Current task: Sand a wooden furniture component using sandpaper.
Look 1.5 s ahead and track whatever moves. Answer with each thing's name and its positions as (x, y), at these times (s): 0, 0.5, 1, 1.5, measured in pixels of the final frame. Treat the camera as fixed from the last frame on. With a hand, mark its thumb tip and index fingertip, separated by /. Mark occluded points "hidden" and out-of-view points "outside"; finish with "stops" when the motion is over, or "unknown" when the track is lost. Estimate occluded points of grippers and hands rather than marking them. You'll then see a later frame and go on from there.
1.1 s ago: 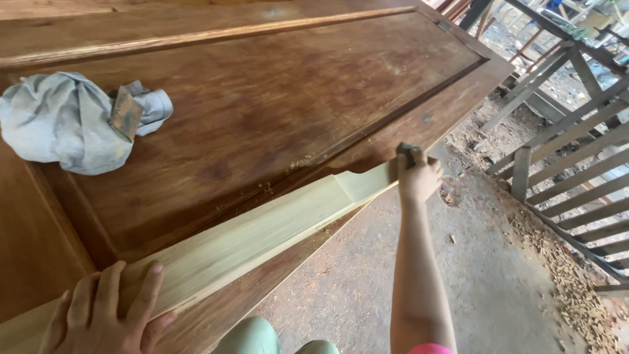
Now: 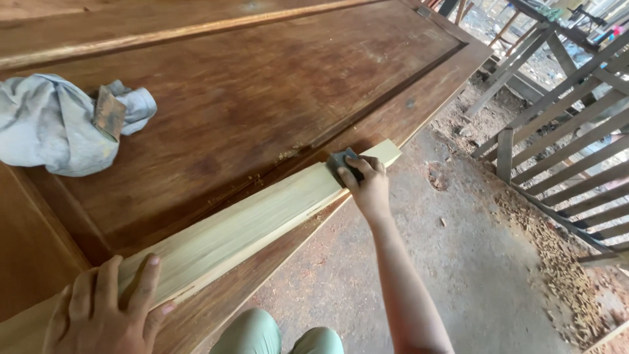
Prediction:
dark gray sandpaper piece: (343, 163) (338, 165) (356, 150) (355, 157)
right hand: (343, 170)/(351, 160) (343, 162)/(349, 156) (349, 155)/(358, 149) (351, 160)/(359, 153)

